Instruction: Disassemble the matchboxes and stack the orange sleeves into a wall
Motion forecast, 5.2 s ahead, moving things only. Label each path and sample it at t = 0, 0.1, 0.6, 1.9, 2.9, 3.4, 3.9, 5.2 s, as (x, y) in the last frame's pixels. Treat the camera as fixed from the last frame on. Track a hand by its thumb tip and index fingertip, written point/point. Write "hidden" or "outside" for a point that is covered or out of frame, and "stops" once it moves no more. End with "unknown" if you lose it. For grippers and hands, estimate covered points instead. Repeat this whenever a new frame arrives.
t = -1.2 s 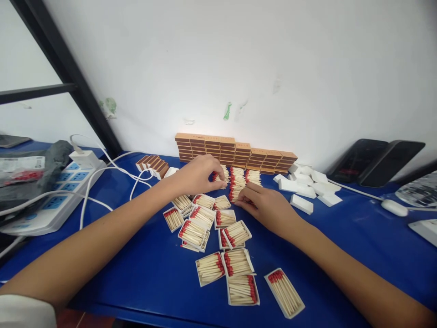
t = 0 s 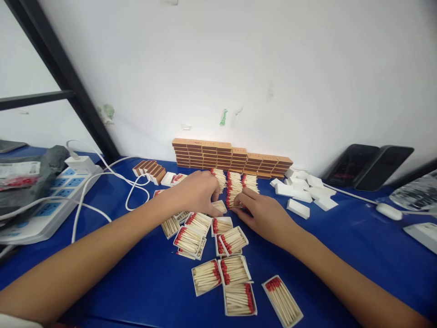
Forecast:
white matchbox tray: (218, 207) (219, 206) (215, 204) (215, 191) (220, 184) (262, 170) hidden hidden
white matchbox tray: (234, 240) (234, 240) (234, 240) (234, 240) (234, 240) (234, 240) (234, 240) (217, 205)
left hand: (220, 214)/(214, 203) (218, 213)/(214, 203) (208, 212)/(209, 201) (208, 178)/(206, 180) (212, 198)/(219, 182) (216, 201)/(225, 170) (219, 193)/(225, 169) (214, 208)/(221, 188)
right hand: (235, 207)/(238, 208) (235, 206)/(238, 208) (221, 211)/(215, 203) (216, 190)/(218, 187) (222, 189)/(223, 183) (259, 175)/(267, 172) unknown

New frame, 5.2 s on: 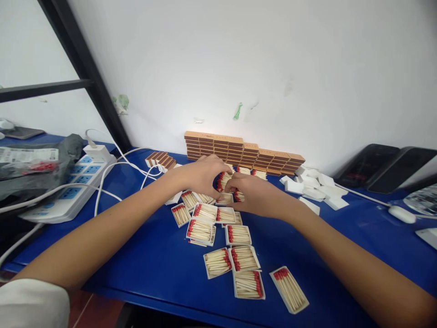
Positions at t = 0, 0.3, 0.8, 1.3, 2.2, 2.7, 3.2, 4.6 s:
white matchbox tray: (226, 198) (226, 195) (226, 188) (225, 189) hidden hidden hidden hidden
left hand: (225, 200)/(232, 182) (220, 202)/(234, 184) (224, 194)/(227, 183) (223, 197)/(229, 181) (223, 193)/(236, 165) (224, 195)/(236, 167) (219, 196)/(235, 171) (222, 184)/(231, 170)
right hand: (230, 204)/(227, 197) (231, 203)/(231, 201) (226, 194)/(230, 195) (230, 196)/(226, 187) (302, 168)/(310, 165) (264, 187)/(262, 185) (222, 222)/(220, 213) (226, 214)/(226, 207)

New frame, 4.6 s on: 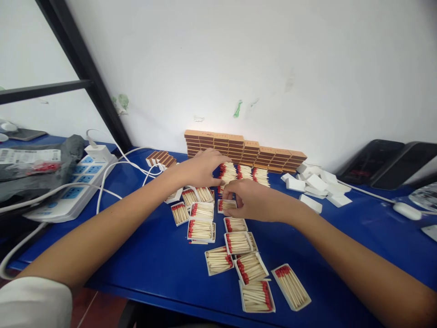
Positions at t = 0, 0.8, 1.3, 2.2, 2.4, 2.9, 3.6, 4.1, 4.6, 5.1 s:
white matchbox tray: (227, 206) (226, 197) (228, 203) (229, 191) (228, 191) (242, 175) hidden hidden hidden hidden
left hand: (222, 182)/(231, 168) (222, 181)/(231, 163) (221, 179)/(230, 163) (224, 186)/(231, 170) (222, 196)/(236, 168) (228, 202)/(241, 168) stops
right hand: (227, 212)/(227, 205) (225, 205)/(225, 195) (229, 209)/(232, 205) (230, 198)/(230, 186) (231, 199)/(227, 189) (243, 181)/(240, 173) (280, 202)/(281, 196) (275, 200)/(279, 202) (275, 199)/(282, 203) (277, 202)/(283, 205)

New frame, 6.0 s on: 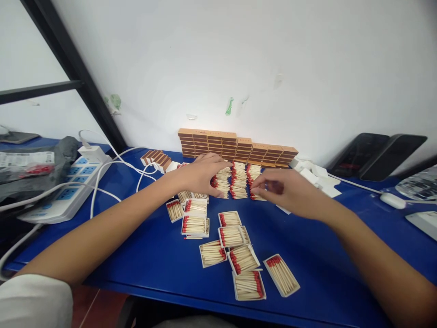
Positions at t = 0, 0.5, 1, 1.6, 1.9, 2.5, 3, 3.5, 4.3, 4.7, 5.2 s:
white matchbox tray: (229, 219) (229, 214) (243, 208) (245, 203) (243, 200) (241, 198) (242, 198) (250, 218) hidden hidden hidden
white matchbox tray: (231, 236) (231, 236) (231, 236) (231, 236) (231, 236) (231, 236) (231, 236) (231, 236) (231, 236) (230, 234) (240, 222)
left hand: (223, 195)/(234, 166) (226, 190)/(235, 166) (227, 189)/(236, 168) (237, 198)/(243, 180) (236, 186)/(241, 177) (236, 182)/(242, 174) (233, 179)/(239, 171) (229, 175)/(234, 169) stops
right hand: (254, 190)/(255, 193) (233, 217)/(230, 210) (245, 214)/(241, 207) (250, 208)/(238, 205) (245, 202)/(239, 201) (246, 202)/(241, 192) (247, 204)/(242, 197) (255, 225)/(251, 214) (256, 221)/(251, 209) (236, 246)/(230, 232) (245, 230)/(240, 218)

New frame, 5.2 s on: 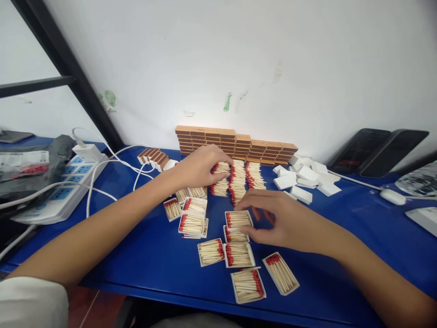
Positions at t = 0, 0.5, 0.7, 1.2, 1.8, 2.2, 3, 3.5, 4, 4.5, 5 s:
white matchbox tray: (238, 220) (265, 204) (263, 208) (264, 204) (261, 197) (261, 196) (270, 220) (266, 214) (285, 182) stops
white matchbox tray: (236, 234) (236, 234) (236, 234) (236, 234) (236, 234) (236, 234) (236, 234) (236, 234) (236, 234) (236, 234) (222, 213)
right hand: (244, 228)/(239, 216) (269, 211)/(265, 202) (266, 214)/(262, 207) (270, 211)/(259, 206) (261, 196)/(259, 193) (262, 201)/(257, 190) (272, 224)/(266, 216) (268, 220)/(267, 214) (290, 183)/(292, 179) (243, 227)/(240, 229) (228, 205)/(229, 209)

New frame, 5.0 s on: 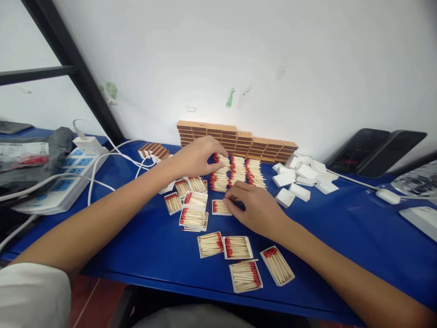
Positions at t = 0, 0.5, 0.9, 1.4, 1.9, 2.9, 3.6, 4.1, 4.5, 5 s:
white matchbox tray: (223, 207) (221, 203) (220, 191) (220, 192) (239, 175) hidden hidden hidden hidden hidden
white matchbox tray: (238, 247) (238, 247) (238, 247) (238, 247) (238, 247) (238, 247) (241, 240) (245, 213) (245, 210) (243, 202)
left hand: (224, 165)/(228, 161) (222, 159)/(227, 157) (222, 158)/(226, 154) (215, 188)/(233, 154) (218, 196)/(230, 162) (219, 199)/(239, 170) (225, 193)/(236, 169) (225, 184)/(232, 165) (226, 185)/(232, 167) (225, 182)/(230, 169)
right hand: (229, 201)/(229, 205) (221, 209)/(218, 201) (222, 192)/(219, 186) (222, 199)/(220, 189) (242, 181)/(243, 172) (285, 166)/(287, 169) (244, 250)/(242, 236) (245, 219)/(242, 213) (248, 214)/(238, 208) (245, 201)/(240, 195)

